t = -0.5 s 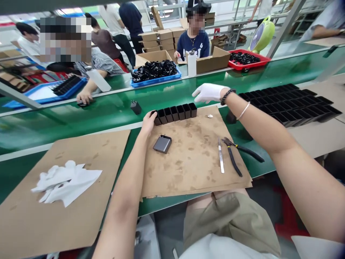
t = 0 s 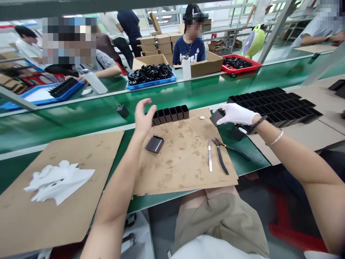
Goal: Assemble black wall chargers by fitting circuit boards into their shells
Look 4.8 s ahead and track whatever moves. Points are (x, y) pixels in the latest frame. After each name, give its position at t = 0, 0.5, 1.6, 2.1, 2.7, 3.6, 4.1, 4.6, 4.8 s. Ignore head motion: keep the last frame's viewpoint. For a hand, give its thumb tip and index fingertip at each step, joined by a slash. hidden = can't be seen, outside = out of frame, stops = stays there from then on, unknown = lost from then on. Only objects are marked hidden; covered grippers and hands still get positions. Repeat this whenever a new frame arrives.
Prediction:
black charger shell: (217, 117) (216, 149) (209, 166) (209, 160) (194, 165) (189, 166) stops
black and yellow pliers: (225, 152) (225, 152) (225, 152) (225, 152) (225, 152) (217, 177) (219, 181) (215, 180) (215, 182)
left hand: (159, 107)/(154, 102) (219, 159)/(220, 129) (221, 169)/(209, 151) (222, 165)/(206, 150) (206, 169)/(199, 158) (186, 169)/(188, 154) (187, 168)/(189, 153) (184, 169)/(187, 153) (186, 169)/(191, 155)
right hand: (217, 125)/(212, 115) (231, 147)/(229, 135) (211, 155)/(207, 160) (211, 155)/(200, 158) (219, 164)/(220, 138) (226, 192)/(205, 164) (229, 198)/(210, 169) (226, 194)/(204, 168) (221, 187)/(202, 168)

